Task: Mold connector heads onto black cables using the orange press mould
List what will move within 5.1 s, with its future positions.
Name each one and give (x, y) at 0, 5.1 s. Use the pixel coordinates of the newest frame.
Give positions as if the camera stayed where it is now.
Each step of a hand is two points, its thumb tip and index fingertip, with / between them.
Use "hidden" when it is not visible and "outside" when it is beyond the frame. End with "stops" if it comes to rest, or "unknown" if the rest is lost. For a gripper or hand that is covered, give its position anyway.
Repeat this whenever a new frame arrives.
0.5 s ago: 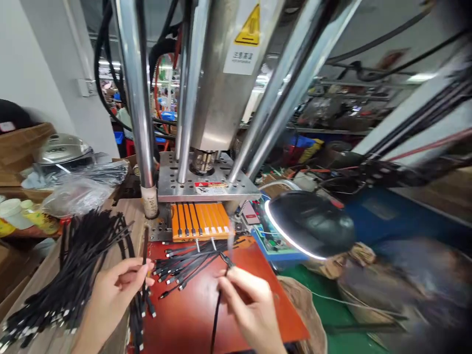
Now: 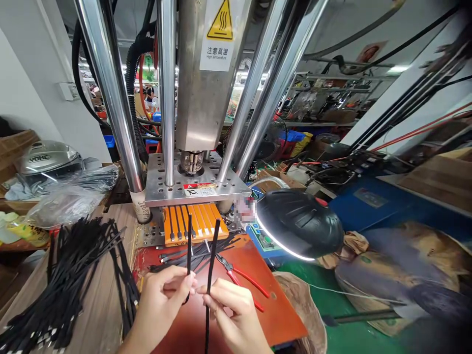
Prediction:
black cable: (189, 258) (200, 220)
black cable: (209, 280) (207, 219)
right hand: (205, 293)/(194, 296) (226, 240)/(230, 246)

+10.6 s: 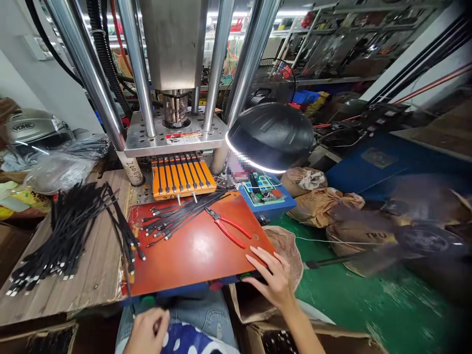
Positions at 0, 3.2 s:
orange slotted mould: (182, 176) (186, 186)
left hand: (166, 311)/(168, 331) (167, 188)/(172, 179)
right hand: (247, 273)/(245, 257) (198, 181)/(195, 173)

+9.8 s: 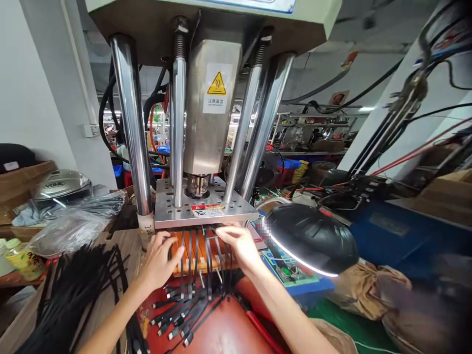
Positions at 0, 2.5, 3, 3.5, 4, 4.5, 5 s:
black cable: hidden outside (90, 311) (44, 336) (66, 327) (142, 310) (183, 264)
black cable: hidden hidden hidden (79, 328) (89, 320) (154, 312) (189, 262)
left hand: (179, 245)/(179, 241) (110, 315)/(106, 320) (117, 325)/(120, 320) (79, 309)/(91, 310) (91, 311)/(100, 307) (153, 299)/(157, 295) (190, 224)/(191, 229)

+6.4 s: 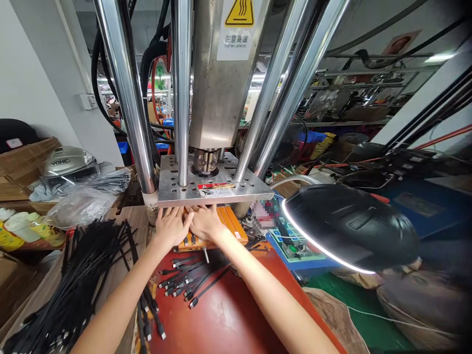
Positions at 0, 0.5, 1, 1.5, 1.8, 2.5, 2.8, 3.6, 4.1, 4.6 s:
black cable: (193, 234) (191, 228) (192, 224) stops
black cable: hidden hidden (131, 261) (134, 250) (176, 263) (191, 281) (196, 284) (204, 276) (207, 237) (201, 216)
black cable: hidden hidden (220, 272) (235, 262) (230, 257) (205, 274) (205, 279) (210, 277) (211, 242) (207, 223)
left hand: (191, 215)/(184, 207) (179, 207)/(176, 207) (134, 252)/(130, 260) (139, 251)/(138, 244) (177, 274)/(176, 268) (191, 294)/(194, 287) (197, 304)/(196, 297) (205, 296)/(206, 304) (223, 262)/(219, 258) (201, 249)/(210, 237)
right hand: (186, 216)/(184, 208) (203, 208)/(204, 208) (239, 248)/(242, 259) (262, 240)/(257, 250) (229, 265)/(228, 286) (203, 280)/(195, 290) (202, 286)/(194, 296) (209, 267)/(209, 285) (202, 228)/(211, 243) (204, 205)/(201, 207)

